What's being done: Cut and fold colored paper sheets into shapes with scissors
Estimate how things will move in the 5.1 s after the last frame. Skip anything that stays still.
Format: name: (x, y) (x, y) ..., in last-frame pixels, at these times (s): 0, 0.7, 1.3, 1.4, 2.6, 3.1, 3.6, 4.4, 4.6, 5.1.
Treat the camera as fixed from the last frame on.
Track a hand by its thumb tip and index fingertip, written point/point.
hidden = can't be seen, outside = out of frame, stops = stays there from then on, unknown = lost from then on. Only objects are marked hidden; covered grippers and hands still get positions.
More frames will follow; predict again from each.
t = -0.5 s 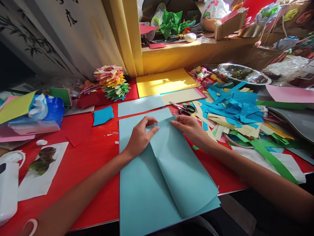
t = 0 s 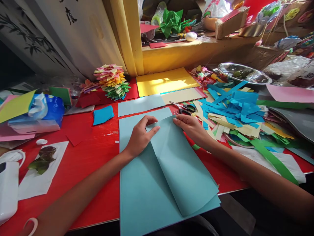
folded light blue paper sheet: (183, 165) (183, 163) (182, 160) (182, 160) (178, 160) (178, 160) (175, 163) (177, 162) stops
left hand: (160, 127)/(157, 123) (159, 126)/(156, 120) (156, 122)/(157, 118) (156, 122)/(157, 118) (155, 122)/(157, 117) (155, 123)/(159, 116) stops
right hand: (172, 119)/(177, 127) (172, 121)/(174, 125) (174, 119)/(174, 120) (173, 119)/(173, 119) (171, 121)/(170, 122) (174, 119)/(169, 112) (176, 115)/(171, 115) (178, 113)/(175, 117) stops

